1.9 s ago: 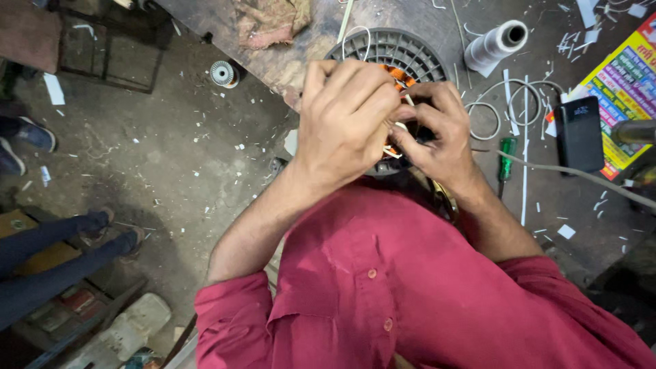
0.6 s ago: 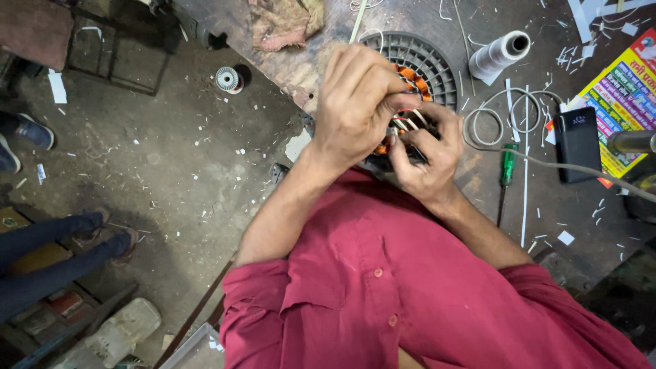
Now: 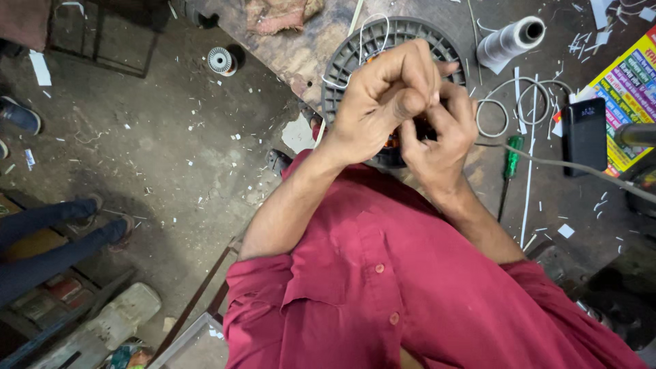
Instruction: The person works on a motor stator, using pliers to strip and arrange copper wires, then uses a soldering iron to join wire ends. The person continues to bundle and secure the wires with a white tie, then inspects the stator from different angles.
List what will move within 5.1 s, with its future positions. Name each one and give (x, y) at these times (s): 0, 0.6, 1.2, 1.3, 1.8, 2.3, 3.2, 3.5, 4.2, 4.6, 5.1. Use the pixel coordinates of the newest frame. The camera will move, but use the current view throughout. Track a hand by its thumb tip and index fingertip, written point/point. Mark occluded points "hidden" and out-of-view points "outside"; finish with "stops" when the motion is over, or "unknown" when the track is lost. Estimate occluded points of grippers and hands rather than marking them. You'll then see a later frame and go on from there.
copper-wound motor stator with shaft and lead wires: (395, 103) (402, 102) (403, 94) (394, 94) (397, 89) (396, 90) (390, 99) (388, 101) (380, 91) (371, 111) (372, 116)
left hand: (417, 103)/(419, 102) (447, 92)/(427, 81) (438, 67)/(410, 49) (418, 61)/(387, 38) (406, 86)/(409, 60) (417, 93)/(411, 73) (407, 105)/(413, 85) (420, 107)/(399, 89) (384, 102)/(386, 93) (398, 97)/(393, 86) (400, 102)/(399, 88)
right hand: (406, 112)/(415, 97) (403, 114)/(416, 94) (387, 132)/(428, 100) (396, 130)/(431, 101) (424, 113)/(432, 87) (410, 113)/(423, 92) (409, 119)/(413, 107) (409, 116)/(413, 109) (403, 113)/(407, 101) (412, 112)/(414, 97) (402, 116)/(414, 101)

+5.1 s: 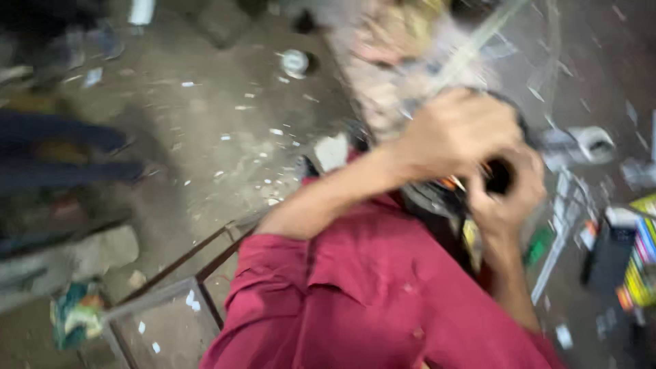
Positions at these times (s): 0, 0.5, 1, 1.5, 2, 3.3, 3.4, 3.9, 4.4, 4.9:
copper-wound motor stator with shaft and lead wires: (458, 154) (476, 147) (481, 137) (490, 139) (494, 143) (484, 151) (482, 150) (480, 147) (480, 150) (491, 148)
left hand: (500, 152)/(508, 140) (510, 146)/(516, 138) (533, 131)/(521, 119) (537, 133)/(533, 124) (543, 131)/(531, 120) (550, 130)/(527, 132) (555, 131)/(530, 138) (548, 122)/(531, 140) (552, 123)/(535, 141) (545, 97)/(535, 116)
right hand: (477, 168)/(495, 159) (491, 163)/(495, 157) (495, 155)/(504, 150) (469, 173)/(495, 164) (478, 168)/(503, 164) (485, 161)/(498, 158) (486, 161)/(501, 155) (488, 162)/(497, 160) (486, 161)/(499, 154) (475, 158)/(514, 151)

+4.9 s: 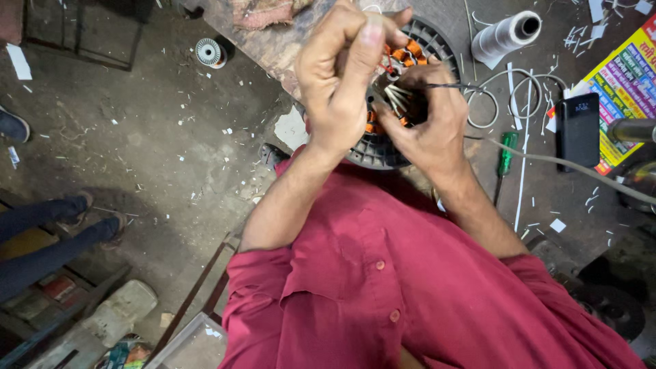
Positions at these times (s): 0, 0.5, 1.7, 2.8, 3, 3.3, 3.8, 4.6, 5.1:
copper-wound motor stator with shaft and lead wires: (387, 86) (389, 72) (377, 76) (363, 45) stops
short white string piece: hidden hidden outside (459, 106) (440, 134) (198, 132) (135, 102) (135, 102) hidden
white tie string: hidden hidden (411, 96) (411, 96) (411, 96) (411, 96) (402, 106) (402, 116) (420, 83)
left hand: (378, 28)/(387, 49) (396, 66)/(401, 47) (414, 155)/(383, 92) (389, 116)/(394, 121) (390, 142)/(391, 149) (162, 158)/(159, 149) (356, 154)/(347, 130) (381, 153)/(379, 143) (381, 137)/(334, 92)
right hand: (377, 105)/(408, 81) (383, 118)/(403, 84) outside (517, 78)/(525, 55) (477, 117)/(470, 93) (404, 127)/(426, 103) (442, 128)/(438, 130) (388, 173)/(383, 121) (432, 77)/(433, 63)

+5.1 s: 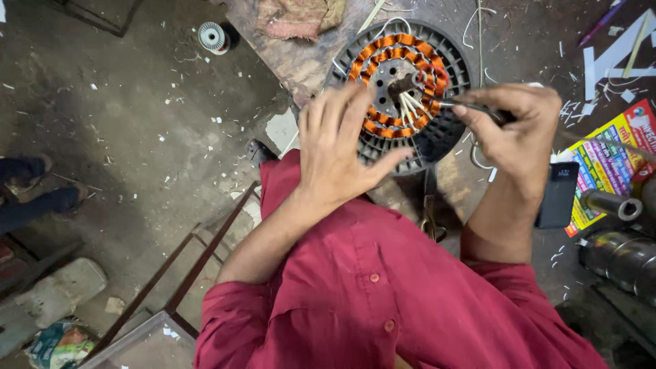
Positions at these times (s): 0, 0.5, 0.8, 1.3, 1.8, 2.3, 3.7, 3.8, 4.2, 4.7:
copper-wound motor stator with shaft and lead wires: (398, 86) (388, 101) (391, 100) (397, 93) (402, 60) stops
white tie string: (451, 105) hidden hidden hidden (414, 116) (390, 85) (430, 90) (429, 92) (435, 88) (412, 89)
left hand: (403, 147)/(370, 96) (379, 159)/(377, 71) (385, 156)/(383, 78) (395, 115)/(392, 101) (401, 120)/(404, 105) (395, 85)/(388, 79) (379, 96)/(372, 87) (381, 103)/(373, 94) (395, 142)/(386, 146) (347, 136)/(345, 153)
right hand: (459, 102)/(462, 90) (409, 120)/(416, 103) (418, 112)/(425, 103) (425, 107)/(420, 98) (425, 151)/(421, 150) (419, 97)/(421, 82) (520, 97)/(496, 104) (537, 83)/(508, 95) (533, 89)/(503, 108) (526, 73)/(510, 91)

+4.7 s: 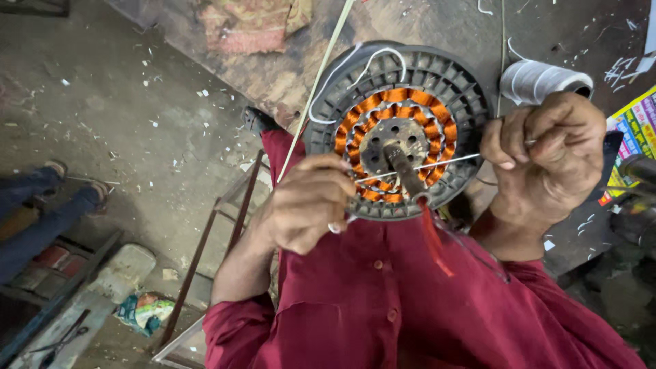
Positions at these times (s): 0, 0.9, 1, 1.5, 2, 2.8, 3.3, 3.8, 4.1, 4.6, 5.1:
copper-wound motor stator with shaft and lead wires: (395, 146) (395, 146) (395, 146) (383, 162) (382, 173) (384, 186) (384, 186) (400, 160) (408, 157) (383, 175) (388, 152)
white tie string: (415, 168) (390, 160) (403, 172) (382, 176) (384, 169) (369, 194) (414, 198) (436, 162) (435, 167) (425, 176) (422, 158)
left hand: (341, 212)/(341, 227) (406, 232)/(392, 223) (400, 221)/(384, 209) (396, 208)/(359, 133) (401, 200)/(349, 138) (336, 221)/(332, 213) (386, 250)/(381, 241) (418, 203)/(382, 138) (419, 199)/(393, 135) (398, 209)/(359, 137) (415, 134)/(390, 72)
right hand: (567, 147)/(543, 147) (430, 209)/(427, 205) (448, 188)/(452, 183) (445, 184)/(445, 167) (437, 181)/(438, 164) (457, 206)/(473, 175) (397, 231)/(399, 237) (456, 165)/(456, 165) (448, 162)/(451, 163) (408, 209)/(446, 157) (468, 163)/(509, 126)

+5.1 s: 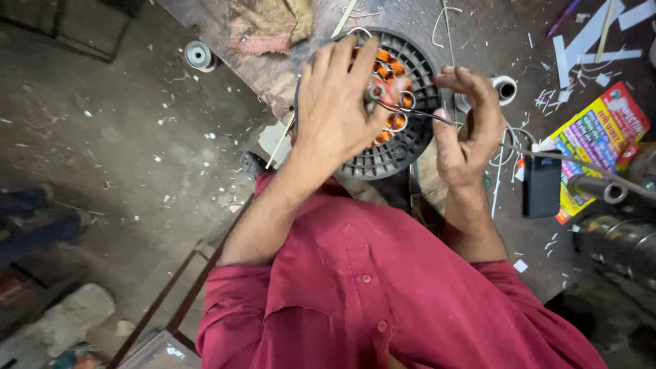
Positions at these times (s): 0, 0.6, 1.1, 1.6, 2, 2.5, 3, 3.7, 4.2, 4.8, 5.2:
copper-wound motor stator with shaft and lead wires: (371, 96) (319, 88) (336, 143) (359, 184) (363, 185) (370, 182) (352, 152) (346, 140) (348, 149) (368, 136) (372, 118)
white tie string: (400, 115) (348, 133) (408, 217) (346, 157) (353, 159) (360, 154) (376, 175) (405, 106) (407, 107) (348, 123) (353, 104)
left hand: (392, 90)/(369, 40) (263, 33)/(347, 11) (292, 79)/(365, 60) (398, 179)/(378, 97) (396, 192)/(378, 106) (408, 188)/(382, 107) (248, 65)/(367, 85) (241, 58)/(359, 81) (249, 66)/(362, 90) (395, 152)/(361, 79) (393, 122)/(367, 67)
right hand: (436, 115)/(460, 75) (391, 150)/(408, 140) (439, 233)/(459, 213) (389, 208)/(384, 164) (378, 231)/(376, 178) (369, 246)/(378, 185) (383, 189)/(404, 172) (339, 166)/(352, 156) (342, 180)/(369, 161) (388, 164)/(394, 137) (376, 153)/(374, 125)

